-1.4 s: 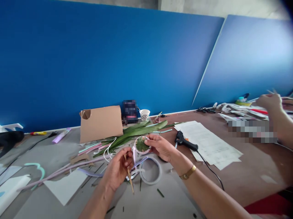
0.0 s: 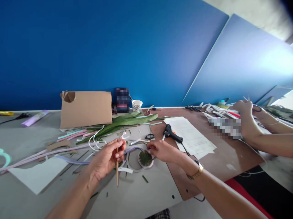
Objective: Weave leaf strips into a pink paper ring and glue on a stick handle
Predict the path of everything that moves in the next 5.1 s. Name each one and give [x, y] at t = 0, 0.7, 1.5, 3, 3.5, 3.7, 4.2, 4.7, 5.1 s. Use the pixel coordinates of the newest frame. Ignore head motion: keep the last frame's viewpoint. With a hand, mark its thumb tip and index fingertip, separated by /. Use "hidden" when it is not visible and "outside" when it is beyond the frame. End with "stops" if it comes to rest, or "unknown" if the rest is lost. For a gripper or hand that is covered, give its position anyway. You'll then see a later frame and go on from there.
short wooden stick: [118, 169] hidden hidden hidden hidden hidden [110, 185] [108, 197] [122, 189]
curled white paper strip: [125, 170] [120, 190] [118, 195] [123, 189] stops
left hand: [124, 142]/[125, 144] [139, 161]/[141, 155] [140, 162]/[144, 160] [139, 159]/[141, 157] [138, 159]/[141, 156] [138, 159]/[143, 155] [135, 155]/[137, 150] [137, 164]/[140, 158] [140, 159]/[140, 156]
right hand: [150, 151]/[147, 150] [165, 168]/[153, 160] [165, 173]/[152, 164] [164, 159]/[157, 150] [156, 164]/[152, 147] [150, 167]/[147, 143] [148, 167]/[143, 145] [151, 164]/[146, 143] [151, 166]/[152, 142]

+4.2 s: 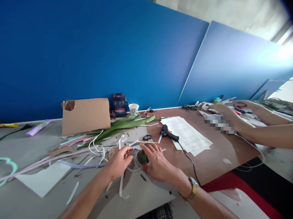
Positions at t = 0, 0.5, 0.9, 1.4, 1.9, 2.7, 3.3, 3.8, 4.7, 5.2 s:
short wooden stick: [110, 185] [107, 194] [120, 188] [118, 188] [117, 187] [117, 187] [117, 187] [117, 187] [124, 200] [139, 206]
left hand: [133, 156]/[134, 151] [134, 163]/[137, 158] [137, 158]/[137, 156] [139, 159]/[137, 151] [138, 160]/[137, 152] [137, 158]/[138, 154] [136, 158]/[138, 155] [136, 158]/[137, 155] [136, 164]/[138, 167] [132, 179]/[133, 173]
right hand: [146, 167]/[140, 146] [148, 164]/[142, 144] [149, 165]/[148, 143] [149, 163]/[146, 142] [149, 168]/[145, 148] [150, 164]/[145, 150] [150, 166]/[144, 148] [153, 168]/[145, 147] [157, 160]/[151, 147] unknown

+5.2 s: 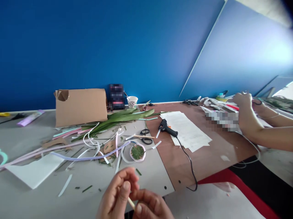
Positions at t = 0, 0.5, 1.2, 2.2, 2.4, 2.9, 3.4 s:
short wooden stick: [131, 203] [116, 185] [102, 139] [97, 140] [96, 138] [99, 139] [98, 142]
left hand: [126, 176]/[128, 169] [112, 168]/[117, 176] [104, 134]/[107, 142] [99, 134]/[102, 144] [97, 133]/[101, 143] [100, 134]/[103, 145] [100, 133]/[103, 145]

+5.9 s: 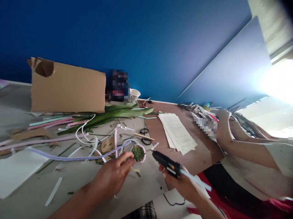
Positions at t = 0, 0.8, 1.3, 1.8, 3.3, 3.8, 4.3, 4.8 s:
woven green leaf disc with pink paper ring: [138, 153] [139, 154] [137, 154] [137, 151] [126, 135] [125, 135] [123, 137] [123, 137]
short wooden stick: hidden [129, 143] [125, 144] [125, 145] [119, 143] stops
black hot glue gun: [168, 164] [154, 143] [152, 139] [152, 136] [144, 130] [143, 130] [140, 132] [143, 131]
left hand: [127, 168]/[136, 163] [132, 150]/[132, 150] [135, 151]/[132, 148] [139, 150]/[131, 150] [126, 133]/[121, 140] [134, 138]/[126, 141] stops
right hand: [163, 172]/[162, 169] [148, 152]/[150, 150] [146, 150]/[146, 146] [146, 147]/[145, 143] [134, 136]/[135, 134] [133, 137]/[134, 135] [131, 139]/[131, 140] [134, 140]/[134, 136]

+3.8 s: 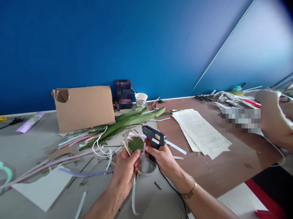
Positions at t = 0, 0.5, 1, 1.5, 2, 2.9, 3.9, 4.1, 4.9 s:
short wooden stick: [130, 155] [129, 155] [130, 156] [130, 157] [130, 157] [132, 157] [133, 160] [133, 159] [130, 158]
black hot glue gun: [154, 137] [152, 139] [154, 139] [154, 139] [154, 139] [156, 138] [158, 138] [158, 139] [159, 146]
left hand: [145, 149]/[137, 151] [146, 151]/[138, 153] [146, 151]/[137, 154] [145, 151]/[137, 153] [144, 151]/[139, 153] [146, 154]/[140, 155] [145, 157]/[141, 157] [144, 156]/[140, 157] [139, 152]/[137, 154]
right hand: [144, 146]/[145, 143] [142, 148]/[144, 149] [145, 150]/[145, 145] [144, 150]/[144, 146] [145, 149]/[145, 145] [148, 152]/[147, 145] [148, 147]/[147, 142] [149, 147]/[148, 142] [148, 152]/[148, 150]

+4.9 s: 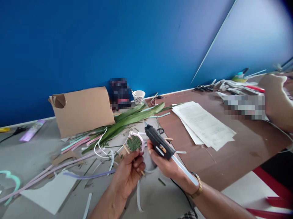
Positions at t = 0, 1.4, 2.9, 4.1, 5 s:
woven green leaf disc with pink paper ring: [134, 144] [131, 144] [139, 145] [135, 145] [140, 153]
short wooden stick: [131, 158] [126, 155] [131, 158] [133, 160] [139, 177]
black hot glue gun: [159, 143] [151, 172] [154, 138] [161, 145] [157, 135]
left hand: [140, 150]/[138, 153] [141, 150]/[136, 157] [145, 149]/[140, 155] [142, 152]/[140, 154] [145, 164]/[147, 163]
right hand: [148, 150]/[148, 147] [143, 177]/[139, 167] [145, 150]/[148, 147] [154, 151]/[153, 146] [150, 151]/[153, 140]

